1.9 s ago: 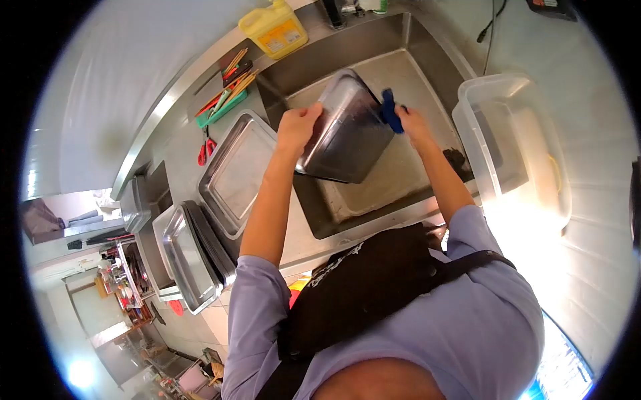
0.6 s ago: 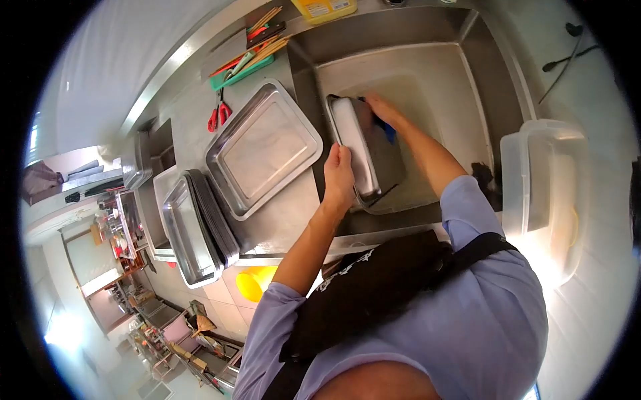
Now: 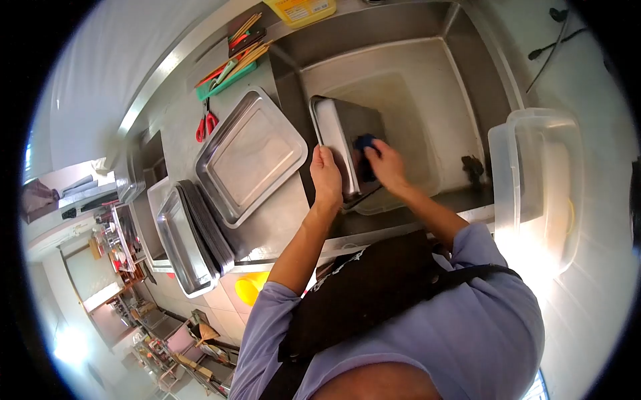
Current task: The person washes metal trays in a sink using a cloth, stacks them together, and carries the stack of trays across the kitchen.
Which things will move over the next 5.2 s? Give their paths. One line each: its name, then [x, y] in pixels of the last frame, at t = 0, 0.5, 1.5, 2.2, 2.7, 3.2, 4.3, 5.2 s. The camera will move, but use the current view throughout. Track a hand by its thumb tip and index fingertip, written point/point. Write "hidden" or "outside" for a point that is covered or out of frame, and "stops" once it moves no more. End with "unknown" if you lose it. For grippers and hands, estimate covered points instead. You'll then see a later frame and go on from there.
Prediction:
blue cloth: [366, 150] [373, 109] [406, 108] [398, 171] [404, 179] stops
rectangular metal tray: [350, 150] [349, 156] [331, 144] [342, 125] [252, 170] [174, 245] [183, 242] [183, 242]
left hand: [325, 146]/[335, 146] [315, 159]/[324, 159] [269, 189]/[294, 192] [310, 247]/[297, 244] [250, 269]/[244, 271] [198, 287]/[192, 293] [225, 215]/[219, 214] [221, 219]/[220, 222]
right hand: [368, 149]/[373, 142] [376, 112]/[379, 109] [404, 109]/[400, 106] [398, 162]/[398, 164] [403, 168]/[404, 164] stops

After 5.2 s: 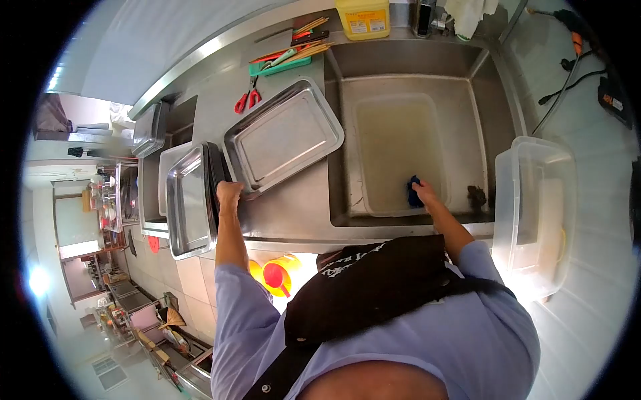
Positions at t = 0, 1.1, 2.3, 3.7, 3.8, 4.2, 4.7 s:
blue cloth: [414, 192] [402, 157] [376, 152] [402, 161] [403, 173] [377, 156] [404, 181]
rectangular metal tray: [283, 136] [384, 149] [391, 152] [388, 155] [389, 156] [388, 156] [393, 163]
left hand: [239, 187]/[237, 189] [354, 177]/[341, 143] [382, 186]/[368, 149] [385, 172]/[363, 149] [387, 169]/[364, 146] [379, 158]/[363, 138] [377, 159]/[363, 145]
right hand: [412, 183]/[414, 183] [407, 152]/[404, 150] [380, 173]/[379, 167] [403, 175]/[406, 169] [403, 183]/[407, 177] [377, 187]/[374, 183] [406, 199]/[409, 199]

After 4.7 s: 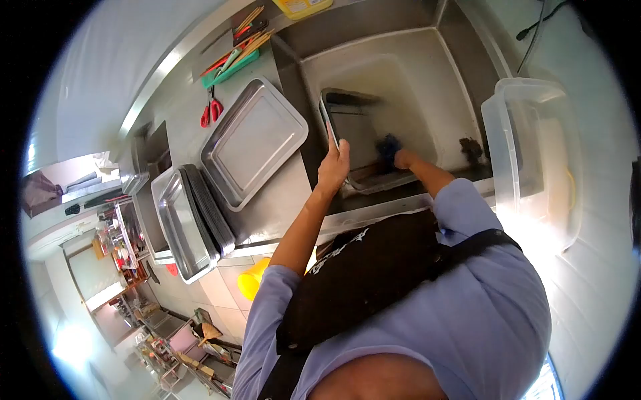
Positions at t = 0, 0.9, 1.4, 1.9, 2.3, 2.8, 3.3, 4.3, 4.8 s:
blue cloth: [389, 149] [369, 147] [357, 108] [344, 120] [347, 121] [382, 137] [351, 116] [383, 134] [397, 143]
rectangular metal tray: [361, 140] [356, 135] [353, 139] [365, 140] [357, 138] [350, 134] [354, 143] [368, 132] [333, 131]
left hand: [344, 140]/[327, 127] [355, 165]/[332, 134] [357, 167]/[333, 137] [350, 149]/[335, 132] [356, 147]/[343, 134] [356, 157]/[323, 129] [363, 161]/[325, 137] [337, 116]/[318, 124] [292, 128]/[307, 138]
right hand: [395, 168]/[398, 167] [369, 154]/[370, 151] [360, 123]/[355, 114] [341, 106]/[337, 111] [342, 131]/[344, 137] [378, 148]/[383, 147] [352, 129]/[349, 118] [414, 106]/[406, 113] [392, 131]/[392, 135]

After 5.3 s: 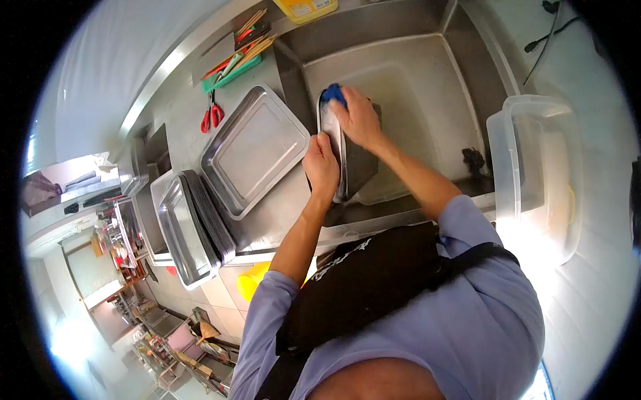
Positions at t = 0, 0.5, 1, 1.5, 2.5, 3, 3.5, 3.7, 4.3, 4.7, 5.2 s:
blue cloth: [333, 95] [396, 134] [331, 103] [399, 151] [393, 124] [389, 156] [379, 163] [400, 147] [397, 178] stops
rectangular metal tray: [348, 150] [350, 155] [356, 155] [349, 138] [359, 144] [354, 122] [340, 112] [339, 104] [225, 178] [177, 245] [186, 233]
left hand: [322, 133]/[326, 144] [312, 142]/[324, 153] [324, 126]/[341, 130] [310, 122]/[327, 123] [332, 133]/[342, 136] [334, 118]/[346, 124] [320, 106]/[333, 111] [291, 109]/[312, 116] [216, 290]/[204, 280] [197, 280]/[190, 282] [192, 285]/[191, 283]
right hand: [333, 104]/[338, 95] [395, 129]/[400, 129] [335, 126]/[340, 121] [394, 150]/[397, 147] [392, 128]/[397, 130] [387, 151]/[389, 144] [383, 183]/[380, 170] [399, 165]/[403, 153] [393, 173]/[394, 166] [396, 174]/[398, 166] [397, 171]/[399, 165]

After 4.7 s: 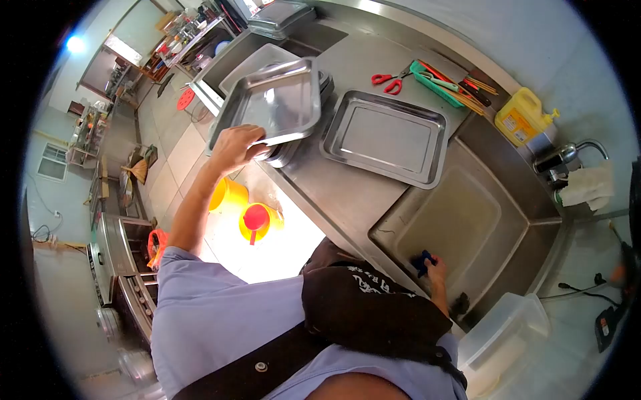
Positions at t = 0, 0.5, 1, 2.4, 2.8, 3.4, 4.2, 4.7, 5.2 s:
blue cloth: [422, 263] [425, 263] [424, 263] [430, 264] [468, 190] [455, 238] [448, 231] [476, 227] [496, 201]
rectangular metal tray: [385, 138] [385, 138] [388, 137] [430, 200] [429, 216] [426, 226] [427, 230] [447, 208] [434, 180]
left hand: [266, 148]/[259, 141] [227, 139]/[228, 137] [334, 143]/[326, 120] [415, 195]/[413, 187] [424, 217]/[431, 193] [423, 221]/[427, 207] [428, 226]/[424, 215] [431, 221]/[444, 201] [410, 203]/[417, 180]
right hand: [425, 260]/[430, 258] [427, 260]/[430, 258] [427, 260]/[433, 257] [438, 257]/[436, 256] [451, 200]/[460, 189] [448, 244]/[452, 237] [445, 240]/[447, 239] [491, 226]/[484, 221] [506, 183]/[497, 186]

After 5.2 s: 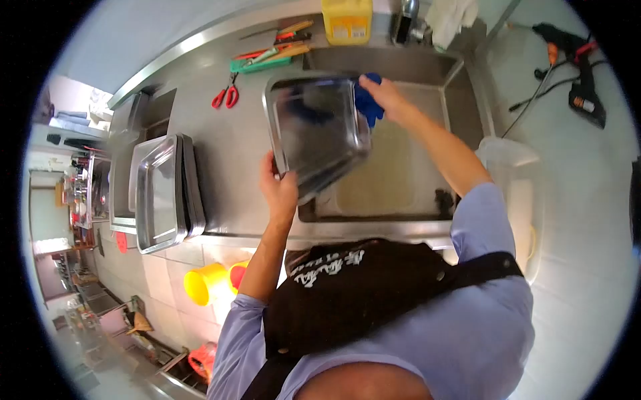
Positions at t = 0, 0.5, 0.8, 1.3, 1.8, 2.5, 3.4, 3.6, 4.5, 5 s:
blue cloth: [369, 100] [351, 92] [352, 51] [354, 35] [358, 168] [345, 156] [339, 132] [347, 155] [348, 138] [374, 148]
rectangular metal tray: [314, 133] [331, 98] [332, 51] [329, 39] [331, 151] [346, 171] [350, 160] [351, 159] [354, 162] [363, 162]
left hand: [288, 173]/[278, 151] [283, 141]/[281, 135] [282, 84]/[283, 85] [290, 66]/[291, 65] [299, 176]/[300, 162] [334, 193]/[325, 178] [346, 173]/[327, 146] [346, 166]/[327, 146] [350, 185]/[338, 156] [355, 175]/[336, 154]
right hand: [360, 79]/[359, 89] [378, 14]/[375, 6] outside outside [372, 163]/[363, 155] [333, 156]/[340, 144] [333, 155]/[323, 142] [344, 170]/[335, 168] [341, 154]/[336, 134] [377, 166]/[378, 150]

